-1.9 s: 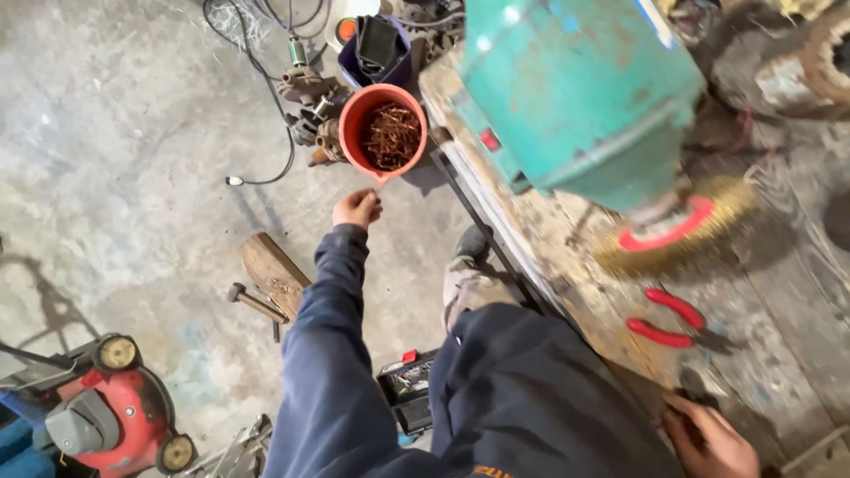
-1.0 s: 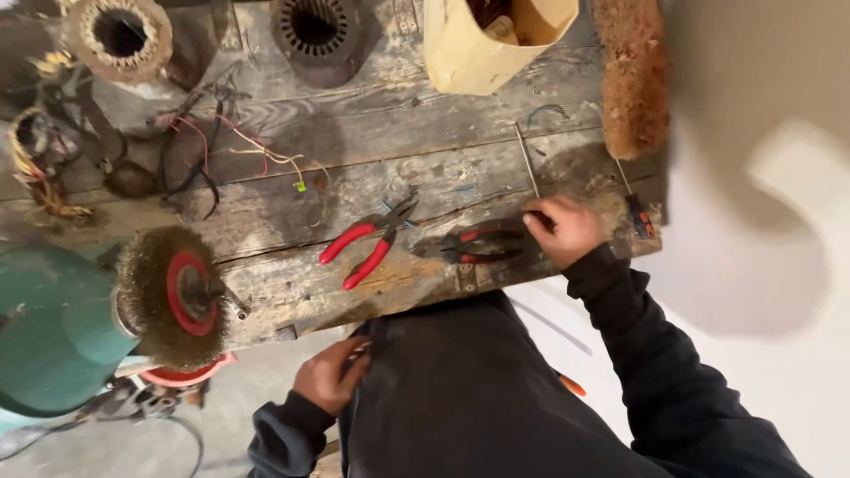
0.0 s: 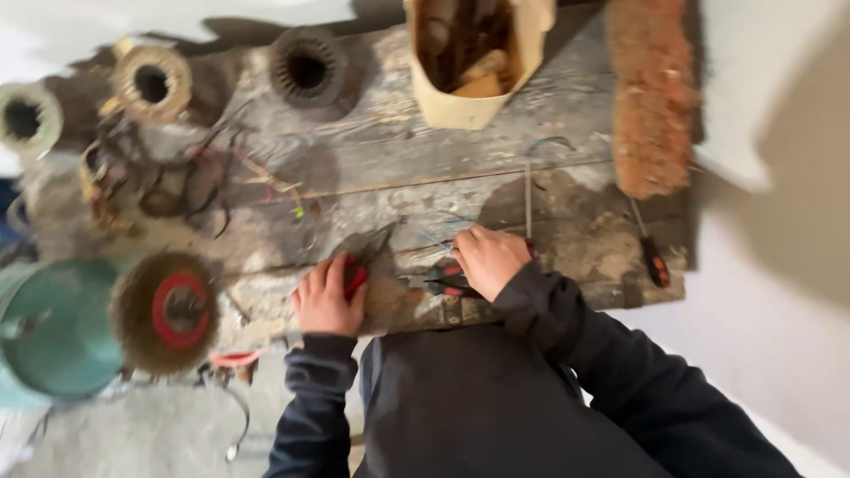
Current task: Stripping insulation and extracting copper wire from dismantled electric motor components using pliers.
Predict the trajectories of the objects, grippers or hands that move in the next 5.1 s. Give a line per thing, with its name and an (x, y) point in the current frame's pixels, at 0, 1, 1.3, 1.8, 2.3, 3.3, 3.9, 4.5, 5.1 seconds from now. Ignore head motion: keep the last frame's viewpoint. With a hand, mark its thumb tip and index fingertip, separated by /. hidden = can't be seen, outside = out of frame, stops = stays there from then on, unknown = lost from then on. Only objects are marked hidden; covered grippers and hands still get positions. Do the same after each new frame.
black and red cutting pliers: (441, 280) (441, 280) (441, 280) (441, 280) (441, 280) (441, 280) (466, 319) (420, 346) (433, 344)
short blue-insulated copper wire: (550, 139) (551, 147) (500, 238) (440, 370) (400, 423) (393, 346) (359, 371) (357, 384) (386, 373)
left hand: (367, 286)/(347, 251) (431, 277)/(428, 257) (451, 286)/(436, 252) (419, 359)/(428, 350) (381, 414)/(400, 409) (383, 365)/(377, 352) (367, 380)/(378, 370) (363, 389)/(365, 381) (378, 387)/(371, 364)
right hand: (456, 252)/(467, 249) (557, 153)/(564, 145) (518, 234)/(523, 227) (469, 355)/(462, 346) (430, 413)/(423, 401) (423, 336)/(424, 313) (461, 349)/(452, 317) (435, 360)/(399, 330) (435, 354)/(418, 323)

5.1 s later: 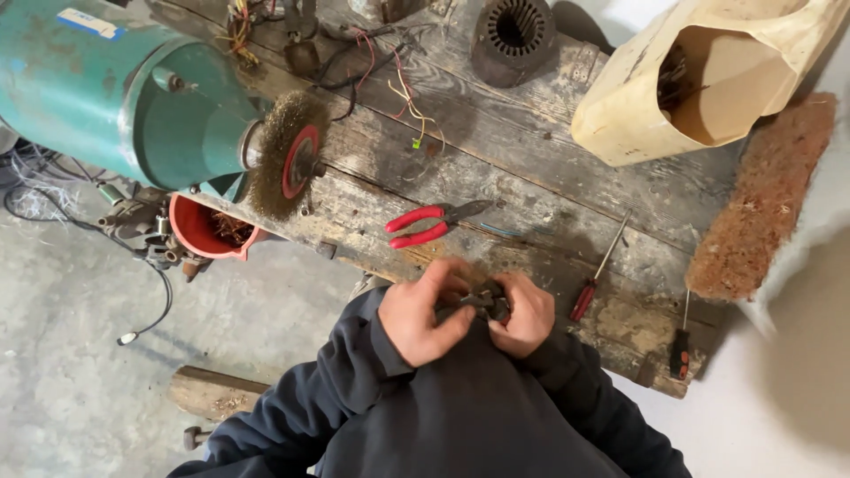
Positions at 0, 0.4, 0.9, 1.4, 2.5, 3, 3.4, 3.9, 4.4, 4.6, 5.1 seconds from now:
black and red cutting pliers: (490, 301) (492, 301) (511, 272) (511, 267) (532, 257) (495, 267) (497, 263) (502, 253) (511, 286) (503, 313) (496, 333)
short blue-insulated copper wire: (465, 301) (483, 295) (508, 255) hidden (473, 238) (487, 223) (489, 225) (489, 235) (499, 278) (497, 315) (500, 336)
left hand: (468, 308)/(466, 286) (484, 299)/(480, 295) (506, 256)/(508, 248) (490, 258)/(493, 252) (468, 234)/(469, 234) (479, 223)/(481, 220) (477, 229)/(479, 221) (475, 238)/(475, 232) (495, 277)/(492, 269) (501, 314)/(488, 309) (509, 341)/(496, 336)
right hand: (489, 311)/(492, 276) (489, 304)/(490, 279) (531, 279)/(535, 257) (537, 271)/(537, 257) (544, 278)/(543, 246) (503, 308)/(485, 290) (496, 295)/(497, 252) (509, 279)/(524, 230) (517, 292)/(531, 260) (512, 321)/(517, 287) (487, 336)/(495, 306)

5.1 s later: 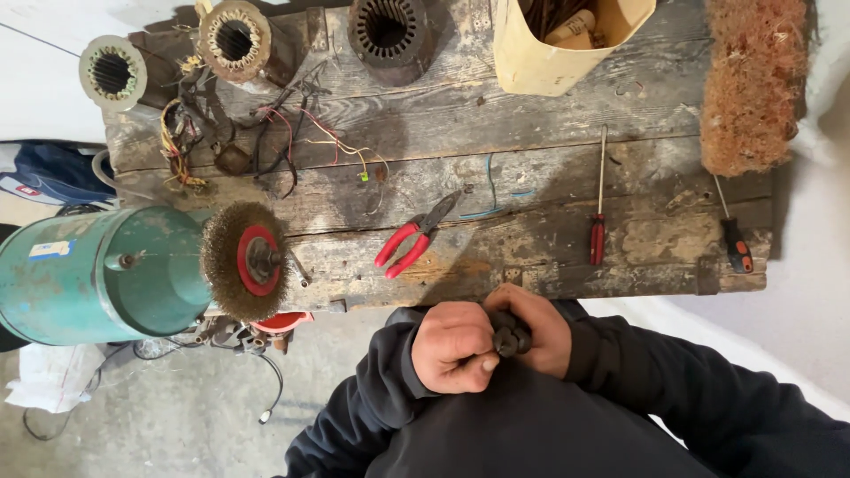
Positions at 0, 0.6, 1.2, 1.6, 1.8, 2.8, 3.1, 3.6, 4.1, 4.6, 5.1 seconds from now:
black and red cutting pliers: (509, 336) (534, 264) (611, 249) (594, 263) (596, 282) (526, 262) (518, 255) (555, 265) stops
short blue-insulated copper wire: (497, 349) (419, 322) hidden hidden hidden hidden hidden hidden hidden hidden hidden
blue insulation scraps: (483, 211) (483, 211) (483, 211) (483, 211) (483, 211) (483, 211) (483, 204) (506, 194) (526, 200) (534, 221) (416, 294)
left hand: (493, 360)/(481, 358) (407, 328)/(416, 327) (282, 369)/(278, 370) (401, 334)/(401, 335) (475, 307)/(471, 296) (463, 224)/(466, 215) (465, 225)/(465, 217) (478, 202)/(485, 194) (505, 201)/(488, 194) (513, 220)/(516, 214) (442, 276)/(445, 258)
right hand: (494, 347)/(491, 315) (541, 283)/(530, 247) (594, 265)/(592, 243) (574, 282)/(580, 254) (565, 292)/(583, 268) (532, 281)/(532, 247) (531, 274)/(533, 238) (539, 198)/(536, 188) (543, 206)/(547, 197) (554, 217)/(549, 206) (434, 298)/(435, 286)

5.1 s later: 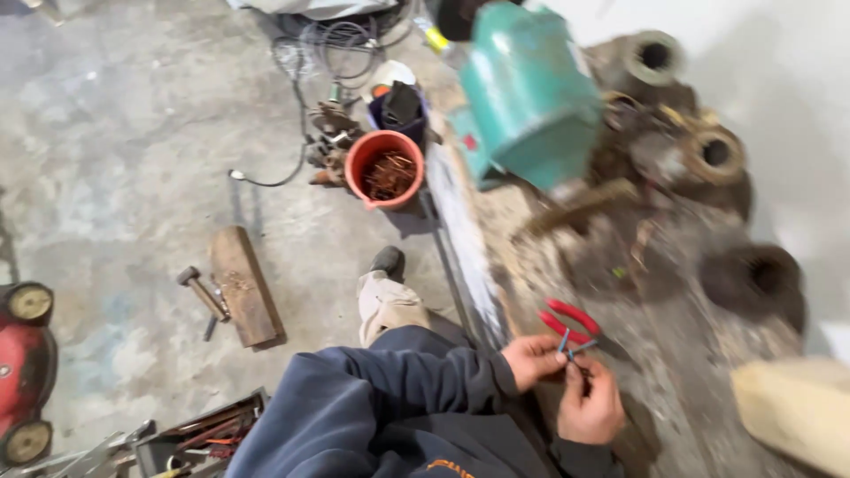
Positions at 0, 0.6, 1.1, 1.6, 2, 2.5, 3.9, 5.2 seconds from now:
blue insulation scraps: (572, 345) (362, 225) hidden hidden hidden hidden hidden hidden
left hand: (561, 352)/(573, 347) (369, 226)/(371, 234) (382, 159)/(377, 158) (398, 293)/(398, 296) (443, 280)/(451, 277) (524, 361)/(539, 359) outside (707, 476)/(729, 469)
right hand: (572, 363)/(583, 360) (451, 326)/(459, 323) unknown

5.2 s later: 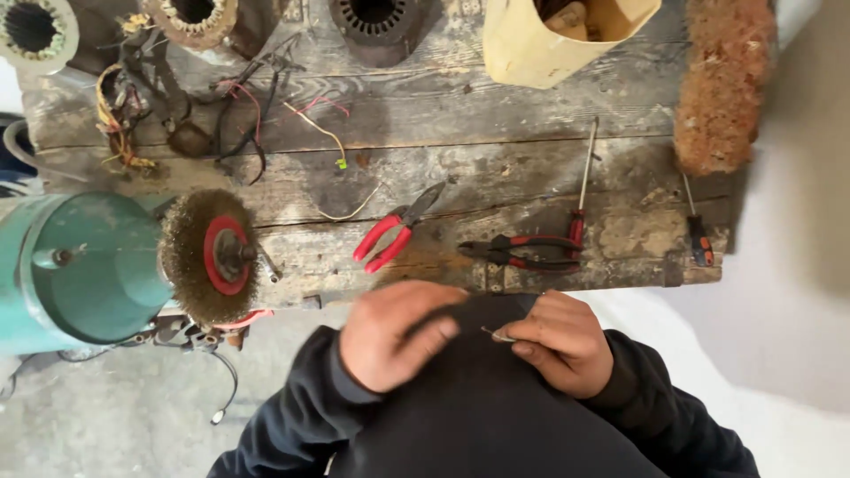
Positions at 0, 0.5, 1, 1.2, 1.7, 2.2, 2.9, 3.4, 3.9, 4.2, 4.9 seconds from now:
black and red cutting pliers: (518, 251) (518, 251) (518, 251) (518, 251) (518, 251) (518, 251) (518, 251) (518, 251) (541, 247) (532, 290) (497, 310)
grey-white insulated wire: (497, 336) (484, 348) (472, 331) (469, 328) (417, 308) (451, 331) (460, 327) (461, 313) (456, 318) (463, 323) (470, 330)
left hand: (449, 320)/(453, 288) (460, 362)/(445, 359) (418, 332)/(409, 332) (405, 322)/(401, 323) (379, 310)/(384, 318) (419, 316)/(424, 319) (438, 331)/(436, 307) (435, 312)/(457, 310) (447, 337)/(465, 332) (454, 337)/(469, 339) (464, 347)/(465, 350)
right hand: (515, 343)/(508, 333) (510, 355)/(511, 335) (525, 340)/(534, 328) (533, 343)/(528, 342) (568, 298)/(548, 297) (473, 331)/(464, 300) (480, 344)/(474, 334) (469, 322)/(466, 299) (537, 275)/(543, 237) (521, 315)/(512, 288) (480, 323)/(479, 286)

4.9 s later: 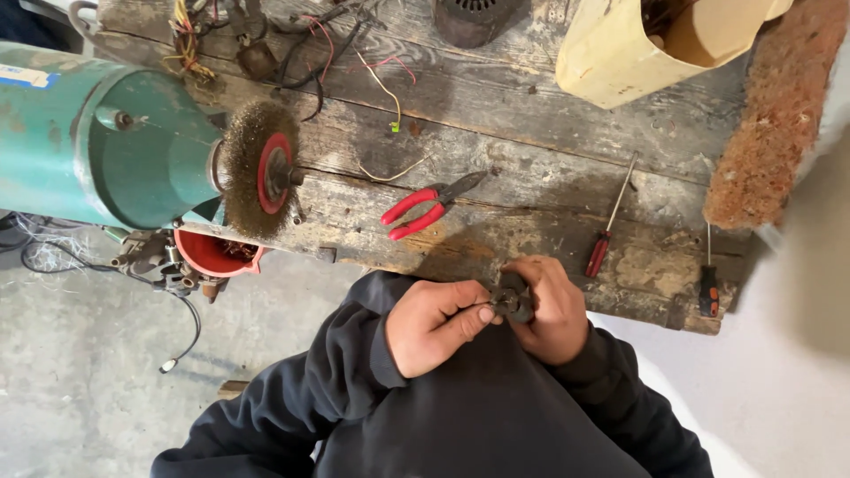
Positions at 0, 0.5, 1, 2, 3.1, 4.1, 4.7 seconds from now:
grey-white insulated wire: (493, 304) (478, 316) (482, 302) (490, 299) (484, 281) (492, 255) (507, 254)
left hand: (490, 314)/(489, 319) (493, 339)/(493, 313) (487, 323)/(499, 283) (493, 307)/(492, 296) (485, 278)/(502, 258) (488, 270)/(483, 260) (496, 262)/(494, 256)
right hand: (497, 304)/(508, 265) (501, 292)/(517, 275) (507, 296)/(511, 271) (508, 286)/(517, 267) (514, 318)/(515, 280) (513, 314)/(505, 257) (502, 316)/(502, 270)

